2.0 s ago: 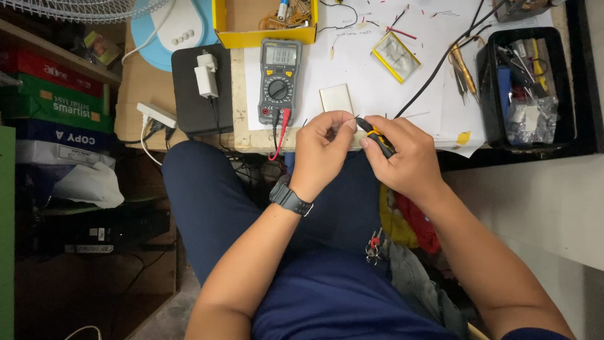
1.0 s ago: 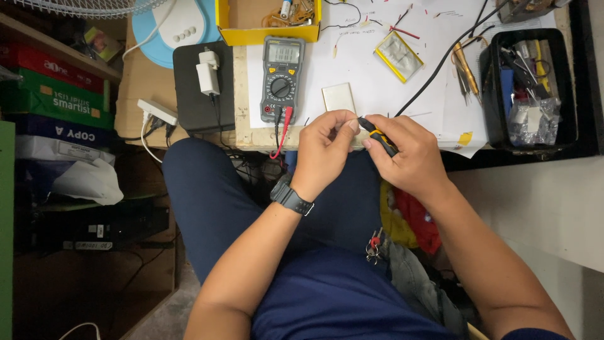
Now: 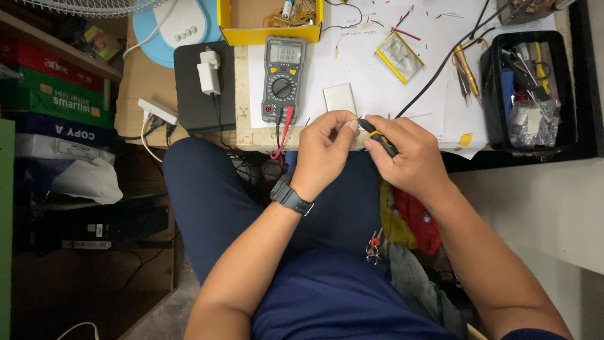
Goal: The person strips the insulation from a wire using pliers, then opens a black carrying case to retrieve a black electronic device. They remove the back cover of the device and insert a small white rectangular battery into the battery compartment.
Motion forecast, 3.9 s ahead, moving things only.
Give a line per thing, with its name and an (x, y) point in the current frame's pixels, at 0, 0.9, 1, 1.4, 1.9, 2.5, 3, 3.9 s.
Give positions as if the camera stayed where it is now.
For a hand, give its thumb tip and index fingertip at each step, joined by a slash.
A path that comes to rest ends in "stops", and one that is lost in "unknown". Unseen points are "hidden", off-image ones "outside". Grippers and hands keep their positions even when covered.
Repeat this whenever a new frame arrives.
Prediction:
small yellow and black cutting pliers: (377, 136) (385, 130) (384, 129) (381, 130) (383, 128) stops
left hand: (350, 122)/(355, 123) (373, 128)/(365, 130) (369, 124)/(363, 131) (369, 124)/(359, 135) (373, 121)/(359, 136) (372, 123)/(368, 116) (362, 115)/(370, 118) (359, 114)/(370, 119)
right hand: (369, 137)/(367, 118) (378, 131)/(375, 114) (377, 132)/(375, 114) (378, 134)/(372, 118) (380, 135)/(378, 117) (383, 133)/(381, 119) (385, 128)/(377, 121) (384, 129)/(375, 123)

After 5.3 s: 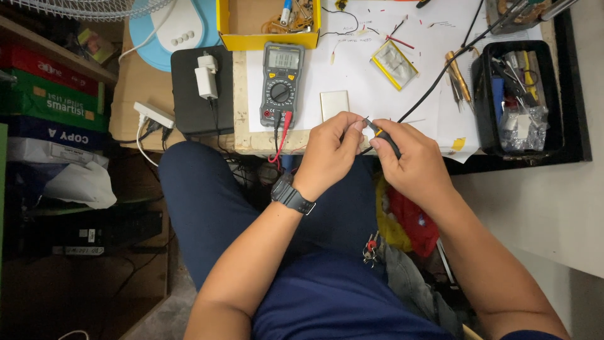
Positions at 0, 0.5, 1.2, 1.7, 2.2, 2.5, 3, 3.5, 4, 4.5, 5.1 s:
small yellow and black cutting pliers: (382, 135) (384, 136) (391, 128) (400, 131) (381, 152) (339, 160) (357, 154) (373, 150) (362, 152) (352, 151) (352, 152)
thin wire: (364, 120) (360, 124) hidden hidden (330, 139) (330, 139) (323, 142) (340, 135) stops
left hand: (355, 124)/(366, 126) (369, 130)/(362, 133) (369, 133)/(352, 142) (356, 123)/(363, 127) (269, 130)/(276, 121) (283, 161)/(287, 149) (309, 160)/(307, 157) (329, 155)/(331, 142) (328, 137)/(329, 133) (329, 138)/(334, 135) (330, 138)/(335, 136)
right hand: (376, 136)/(373, 123) (377, 139)/(375, 127) (392, 126)/(386, 126) (391, 133)/(390, 119) (368, 153)/(365, 138) (328, 163)/(325, 146) (344, 156)/(343, 138) (361, 151)/(358, 134) (348, 152)/(352, 131) (341, 153)/(347, 132) (341, 153)/(346, 132)

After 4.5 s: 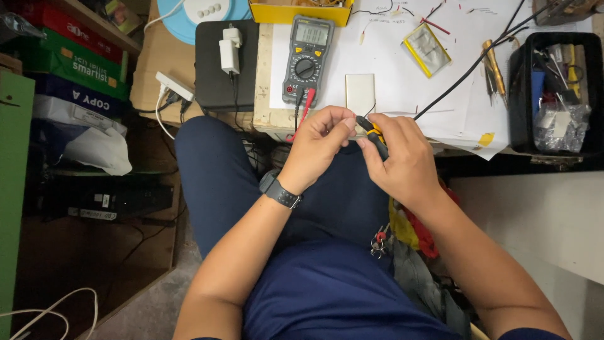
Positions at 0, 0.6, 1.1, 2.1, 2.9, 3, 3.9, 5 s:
left hand: (351, 121)/(355, 118) (352, 121)/(357, 119) (351, 122)/(357, 122) (351, 121)/(356, 121) (349, 127)/(356, 129) (349, 127)/(356, 129) (362, 130)/(354, 141) (366, 132)/(345, 143)

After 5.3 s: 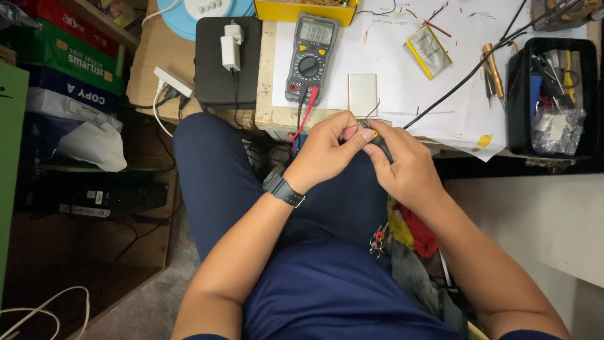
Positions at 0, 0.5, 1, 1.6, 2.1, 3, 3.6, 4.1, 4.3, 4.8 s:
small yellow and black cutting pliers: (377, 139) (380, 134) (402, 145) (380, 141) (374, 154) (375, 138) (369, 135) (369, 135) (370, 136) (385, 131)
left hand: (369, 130)/(347, 143) (370, 127)/(341, 143) (357, 128)/(363, 138) (352, 128)/(366, 128) (363, 130)/(367, 124) (351, 129)/(353, 126) (357, 130)/(361, 129) stops
right hand: (365, 144)/(370, 122) (371, 139)/(376, 120) (397, 149)/(395, 138) (381, 141)/(373, 134) (378, 144)/(366, 141) (379, 141)/(372, 131) (373, 138)/(367, 129) (375, 140)/(368, 130) (374, 140)/(369, 130) (387, 134)/(380, 125)

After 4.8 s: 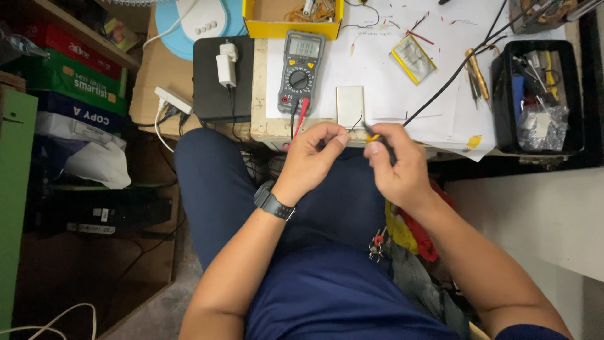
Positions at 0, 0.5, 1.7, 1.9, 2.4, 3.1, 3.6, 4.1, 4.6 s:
small yellow and black cutting pliers: (374, 138) (405, 93) (364, 61) stops
white charger adapter: (226, 66) (226, 66) (226, 66) (223, 64) (162, 69) (152, 77) stops
black carrying case: (223, 80) (223, 80) (223, 80) (223, 80) (223, 80) (231, 77) (225, 78) (196, 77) (188, 91)
left hand: (344, 137)/(348, 139) (332, 144)/(334, 144) (222, 96)/(225, 94) (239, 76)/(213, 73) (182, 80)/(176, 87) (214, 77)/(197, 76) (209, 80)/(205, 86) (185, 90)/(190, 92) (178, 96)/(174, 116)
right hand: (376, 141)/(369, 132) (395, 103)/(396, 77) (298, 111)/(291, 98) (241, 152)/(236, 144) (243, 157)/(241, 151) (222, 125)/(251, 116) (213, 127)/(235, 99) (214, 132)/(229, 90) (212, 137)/(213, 107)

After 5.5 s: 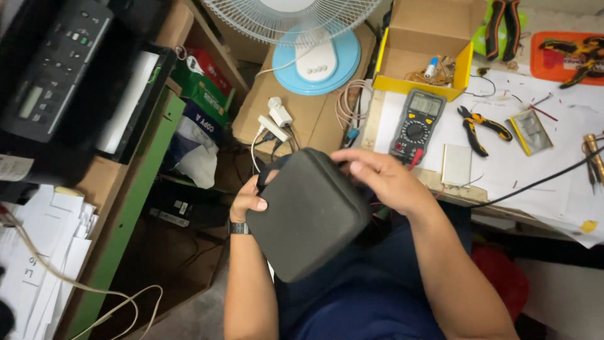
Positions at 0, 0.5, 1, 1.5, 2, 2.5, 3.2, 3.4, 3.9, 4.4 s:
black carrying case: (307, 213) (332, 193) (309, 120) (310, 118) (295, 127) (289, 151) (292, 139) (297, 140) (296, 150) (319, 184)
left hand: (273, 211)/(287, 171) (284, 188)/(300, 161) (292, 135)/(296, 125) (305, 139)/(300, 127) (299, 140)/(260, 146) (265, 174)/(255, 154) (279, 164)/(259, 146) (281, 165)/(263, 148) (269, 169)/(259, 149) (276, 185)/(289, 157)
right hand: (352, 162)/(333, 153) (400, 131)/(364, 131) (342, 168)/(346, 163) (337, 168)/(357, 159) (349, 172)/(358, 160) (399, 151)/(408, 143) (349, 163)/(356, 148) (350, 163)/(356, 157) (374, 153)/(369, 153) (396, 140)/(396, 137)

